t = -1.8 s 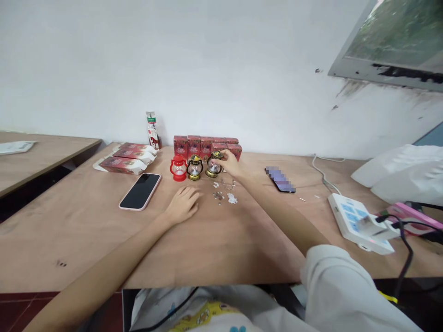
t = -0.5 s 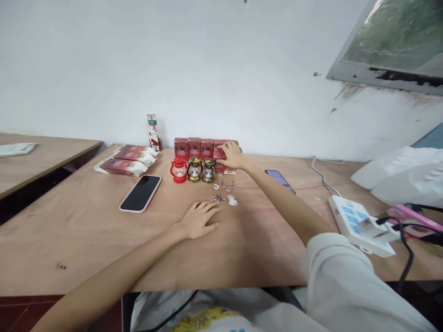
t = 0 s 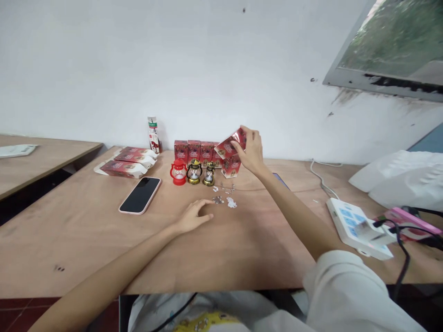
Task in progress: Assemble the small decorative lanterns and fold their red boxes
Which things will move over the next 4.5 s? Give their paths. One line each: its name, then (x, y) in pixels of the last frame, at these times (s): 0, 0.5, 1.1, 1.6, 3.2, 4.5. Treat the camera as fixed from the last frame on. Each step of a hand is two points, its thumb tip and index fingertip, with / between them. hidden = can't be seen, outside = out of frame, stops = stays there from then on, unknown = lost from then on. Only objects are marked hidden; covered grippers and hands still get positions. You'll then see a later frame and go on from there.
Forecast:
red printed lantern box: (230, 145) (228, 167) (218, 169) (194, 202) (188, 185) (158, 175)
small white lantern: hidden hidden hidden hidden (214, 173) (204, 182)
left hand: (212, 215)/(214, 205) (208, 207)/(209, 203) (202, 197)/(200, 191) (190, 201)/(187, 191) (177, 199)/(172, 177) (164, 178)/(166, 179)
right hand: (232, 143)/(238, 128) (222, 152)/(229, 146) (222, 155)/(225, 150) (215, 199)/(211, 188) (231, 163)/(229, 165) (178, 197)/(178, 194)

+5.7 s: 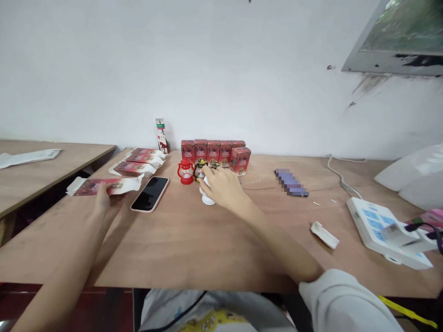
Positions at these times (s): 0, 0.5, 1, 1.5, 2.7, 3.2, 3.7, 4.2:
red printed lantern box: (100, 187) (123, 174) stops
small white lantern: (207, 190) (207, 191) (208, 191) (204, 187) (191, 194) (190, 189) (188, 188) (189, 195)
left hand: (116, 182)/(117, 181) (123, 179)/(128, 184) (107, 174)/(112, 175) (202, 199)/(200, 189) (182, 187)/(181, 191) (184, 187)/(180, 190) (183, 187)/(176, 186) (196, 201)/(187, 188)
right hand: (202, 179)/(202, 174) (206, 187)/(206, 176) (213, 189)/(205, 174) (206, 178)/(202, 172) (215, 188)/(215, 193) (222, 179)/(221, 185) (229, 185)/(228, 190) (238, 186)/(239, 188)

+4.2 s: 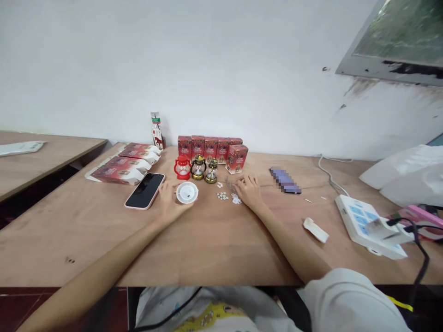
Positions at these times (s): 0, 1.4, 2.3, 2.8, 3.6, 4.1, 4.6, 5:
small white lantern: (186, 192) (191, 201) (191, 203) (192, 203) (192, 207) stops
left hand: (193, 198)/(184, 185) (197, 206)/(196, 196) (197, 208)/(198, 198) (199, 205)/(198, 198) (200, 208)/(202, 199) (201, 206)/(203, 197) (200, 208)/(202, 198) (200, 207)/(200, 201)
right hand: (234, 183)/(235, 186) (223, 185)/(222, 187) (218, 184)/(215, 187) (204, 202)/(201, 205) (201, 207)/(202, 209) stops

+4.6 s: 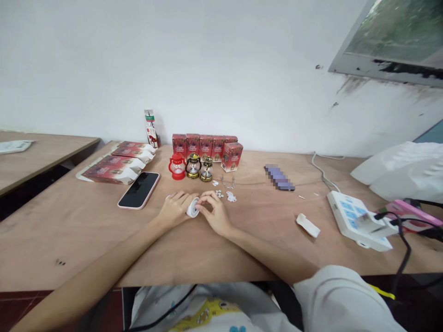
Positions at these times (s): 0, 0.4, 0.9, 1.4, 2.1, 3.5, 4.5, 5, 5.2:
left hand: (195, 207)/(197, 197) (195, 205)/(195, 199) (195, 203)/(195, 198) (191, 199)/(190, 192) (191, 201)/(191, 193) (199, 208)/(196, 199) (193, 200)/(193, 193) stops
right hand: (196, 204)/(197, 207) (195, 203)/(198, 206) (197, 202)/(198, 205) (217, 191)/(219, 193) (230, 187)/(229, 186) (195, 208)/(197, 209) (194, 208)/(196, 207) (197, 204)/(198, 203) (195, 205)/(195, 205)

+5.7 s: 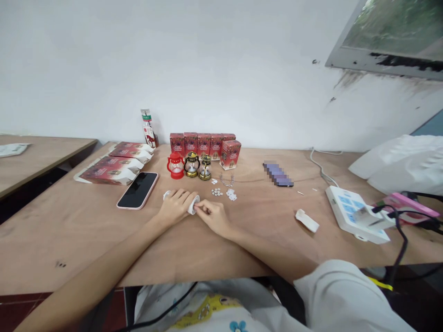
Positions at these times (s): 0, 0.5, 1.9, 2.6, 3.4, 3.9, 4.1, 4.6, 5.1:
small white lantern: (187, 202) (184, 197) (186, 200) (166, 190) (174, 177) (172, 179) (172, 178) (168, 174) (168, 174)
left hand: (194, 202)/(196, 195) (190, 198)/(190, 192) (192, 199)/(194, 194) (182, 194)/(179, 186) (182, 194)/(193, 186) (187, 198)/(190, 196) (185, 198)/(182, 197) (185, 196)/(180, 193) (184, 197)/(180, 194)
right hand: (196, 207)/(194, 211) (206, 197)/(204, 198) (197, 206)/(194, 208) (215, 191)/(211, 191) (219, 193)/(209, 192) (211, 198)/(202, 198) (207, 201)/(199, 201) (209, 197)/(202, 194) (205, 188)/(200, 186)

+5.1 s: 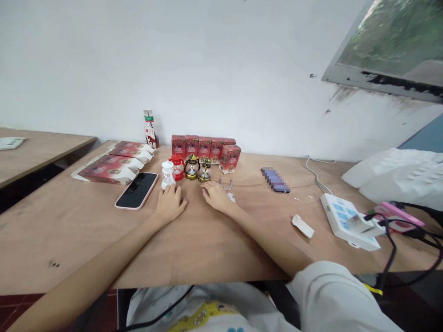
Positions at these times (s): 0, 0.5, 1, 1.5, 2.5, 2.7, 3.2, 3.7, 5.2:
small white lantern: (168, 175) (168, 175) (167, 175) (167, 175) (162, 170) (164, 168) (164, 163) stops
red printed lantern box: (230, 159) (228, 157) (233, 162) (243, 153) (208, 166) (208, 166) (206, 179) (202, 192) (200, 190)
left hand: (184, 199)/(180, 195) (184, 199)/(180, 195) (201, 200)/(203, 189) (205, 190)/(203, 179) (181, 192)/(179, 185) (182, 190)/(181, 183) (183, 183)/(182, 178) (180, 179)/(187, 184) (186, 198)/(185, 175)
right hand: (205, 191)/(200, 189) (228, 162)/(225, 156) (231, 165)/(234, 153) (244, 147)/(251, 135) (204, 157)/(207, 149) (204, 158)/(207, 150) (209, 167)/(208, 158) (225, 191)/(215, 180) (213, 193)/(212, 198)

